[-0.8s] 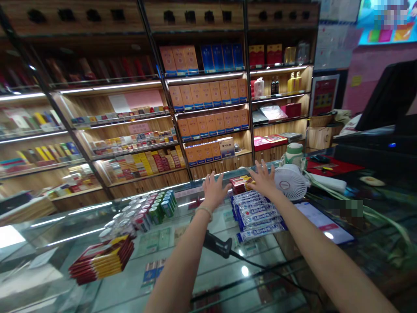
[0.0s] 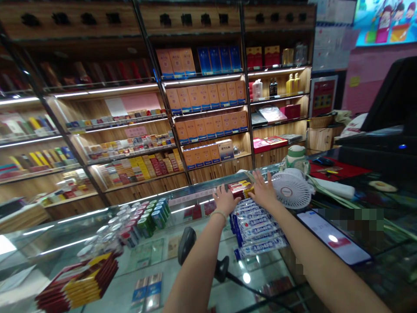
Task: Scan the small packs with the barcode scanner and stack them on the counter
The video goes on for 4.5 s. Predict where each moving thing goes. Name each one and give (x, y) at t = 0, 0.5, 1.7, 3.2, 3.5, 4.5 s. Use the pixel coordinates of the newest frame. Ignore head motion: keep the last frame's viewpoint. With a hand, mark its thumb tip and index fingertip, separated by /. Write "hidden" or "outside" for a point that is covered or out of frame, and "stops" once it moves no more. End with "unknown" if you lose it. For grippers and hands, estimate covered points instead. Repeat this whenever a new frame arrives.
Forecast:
red and yellow flat pack: (240, 186) (240, 187) (203, 182) (204, 201) (199, 207) (214, 220)
left hand: (240, 197)/(231, 192) (240, 195)/(232, 195) (189, 196)/(185, 190) (192, 221)/(183, 200) (188, 219)/(180, 202) (204, 230)/(200, 207)
right hand: (250, 191)/(253, 184) (249, 191)/(252, 187) (212, 190)/(214, 184) (201, 207)/(205, 211) (194, 213)/(196, 213) (198, 218)/(198, 212)

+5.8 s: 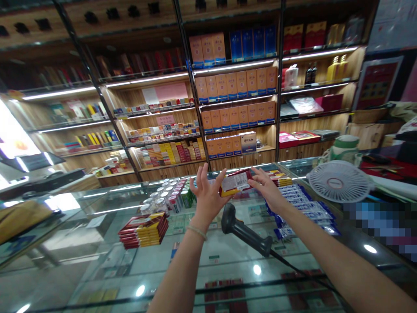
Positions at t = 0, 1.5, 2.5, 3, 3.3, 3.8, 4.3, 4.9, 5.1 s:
red and yellow flat pack: (236, 183) (228, 182) (224, 184) stops
black handheld barcode scanner: (244, 232) (244, 232) (240, 226) (257, 211) (258, 215) (254, 212) (246, 223) (245, 226) (251, 232)
left hand: (234, 193)/(224, 172) (226, 192)/(217, 176) (222, 193)/(214, 178) (219, 192)/(212, 178) (219, 192)/(212, 178) (220, 192)/(212, 177) stops
right hand: (247, 180)/(248, 185) (241, 199)/(247, 183) (237, 233)/(240, 223) (246, 221)/(248, 212) (247, 226)/(249, 218) (247, 224)/(248, 212) (244, 229)/(246, 219) (238, 228)/(242, 214) (244, 197)/(244, 190)

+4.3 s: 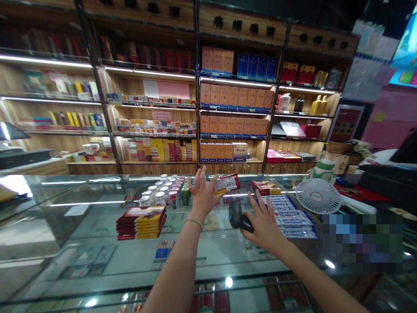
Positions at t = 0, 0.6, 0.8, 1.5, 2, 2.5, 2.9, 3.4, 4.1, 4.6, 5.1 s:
red and yellow flat pack: (227, 183) (227, 185) (227, 184) (230, 186) (236, 189) (241, 189) (248, 188) (243, 188) (241, 184) (239, 185) (234, 179)
black handheld barcode scanner: (244, 223) (243, 225) (253, 234) stops
left hand: (223, 192)/(218, 178) (223, 194)/(219, 178) (223, 195)/(219, 178) (227, 196)/(221, 179) (235, 198)/(230, 181) (233, 195)/(230, 174) (246, 193)/(238, 188) (236, 186)/(234, 189) (236, 192)/(224, 172) (230, 194)/(226, 174) (222, 188)/(219, 170)
right hand: (243, 228)/(245, 219) (239, 226)/(241, 215) (245, 199)/(244, 193) (242, 193)/(240, 183) (240, 198)/(240, 180) (241, 198)/(245, 179) (245, 195)/(249, 180) (243, 195)/(247, 179) (249, 190)/(254, 177) (248, 191)/(252, 179) (243, 188)/(247, 172)

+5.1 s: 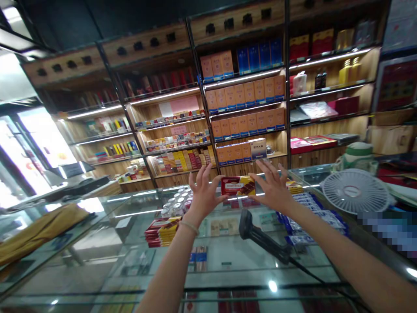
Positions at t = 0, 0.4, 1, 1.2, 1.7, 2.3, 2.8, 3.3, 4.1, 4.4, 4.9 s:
red and yellow flat pack: (238, 185) (192, 218) (156, 265) (157, 270) (156, 272) (160, 267) (158, 257) stops
left hand: (227, 195)/(221, 178) (179, 232)/(176, 208) (141, 284)/(144, 253) (140, 291)/(145, 259) (140, 286)/(146, 261) (144, 279)/(148, 257) (144, 280)/(136, 236) (169, 244)/(161, 214) (231, 193)/(220, 178) (247, 182)/(235, 168) (269, 173)/(256, 161)
right hand: (248, 194)/(250, 176) (203, 228)/(207, 204) (163, 277)/(175, 247) (161, 286)/(174, 255) (167, 281)/(171, 261) (169, 275)/(173, 257) (167, 277)/(164, 245) (188, 240)/(188, 212) (252, 190)/(252, 175) (270, 178)/(272, 164) (288, 176)/(290, 163)

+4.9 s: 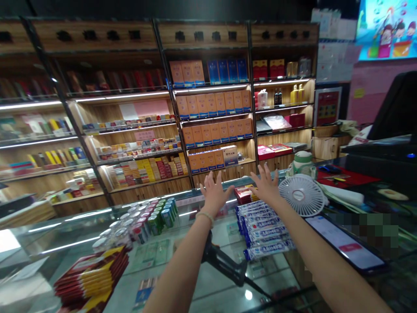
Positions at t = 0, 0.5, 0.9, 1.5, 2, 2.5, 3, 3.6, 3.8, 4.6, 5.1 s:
red and yellow flat pack: (246, 190) (246, 190) (246, 190) (246, 188) (228, 181) (203, 194) (204, 201) (205, 204) (205, 207) (192, 215) (207, 219)
left hand: (232, 186)/(219, 172) (248, 191)/(235, 182) (250, 198)/(238, 194) (248, 191)/(239, 192) (224, 186)/(216, 183) (195, 206)/(187, 197) (191, 213)/(185, 203) (206, 219)/(190, 196) (204, 220)/(194, 200) (199, 216)/(190, 199) (212, 229)/(203, 205)
right hand: (250, 186)/(252, 173) (256, 194)/(258, 185) (255, 195)/(258, 186) (253, 190)/(258, 189) (237, 182)/(241, 179) (216, 195)/(218, 191) (216, 204)/(218, 203) (216, 202)/(218, 205) (213, 204)/(216, 208) (217, 208)/(212, 196) (213, 222)/(208, 202)

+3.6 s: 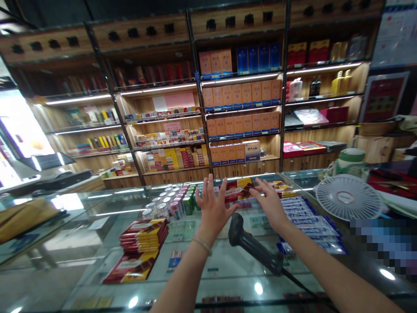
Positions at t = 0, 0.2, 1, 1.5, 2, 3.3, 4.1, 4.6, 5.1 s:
red and yellow flat pack: (238, 190) (237, 192) (225, 198) (239, 204) (239, 196) (230, 194) (226, 192) stops
black handheld barcode scanner: (253, 245) (253, 245) (253, 245) (253, 245) (253, 245) (245, 238) (250, 230) (248, 232) (245, 237)
left hand: (238, 204)/(225, 180) (236, 204)/(228, 184) (232, 200)/(224, 183) (245, 213)/(237, 190) (237, 208)/(223, 179) (223, 206)/(220, 187) (220, 204)/(216, 187) stops
right hand: (250, 189)/(251, 193) (247, 191)/(248, 195) (251, 195)/(245, 182) (245, 208)/(241, 189) (250, 203)/(249, 187) (239, 248)/(248, 227) (245, 244)/(245, 234) stops

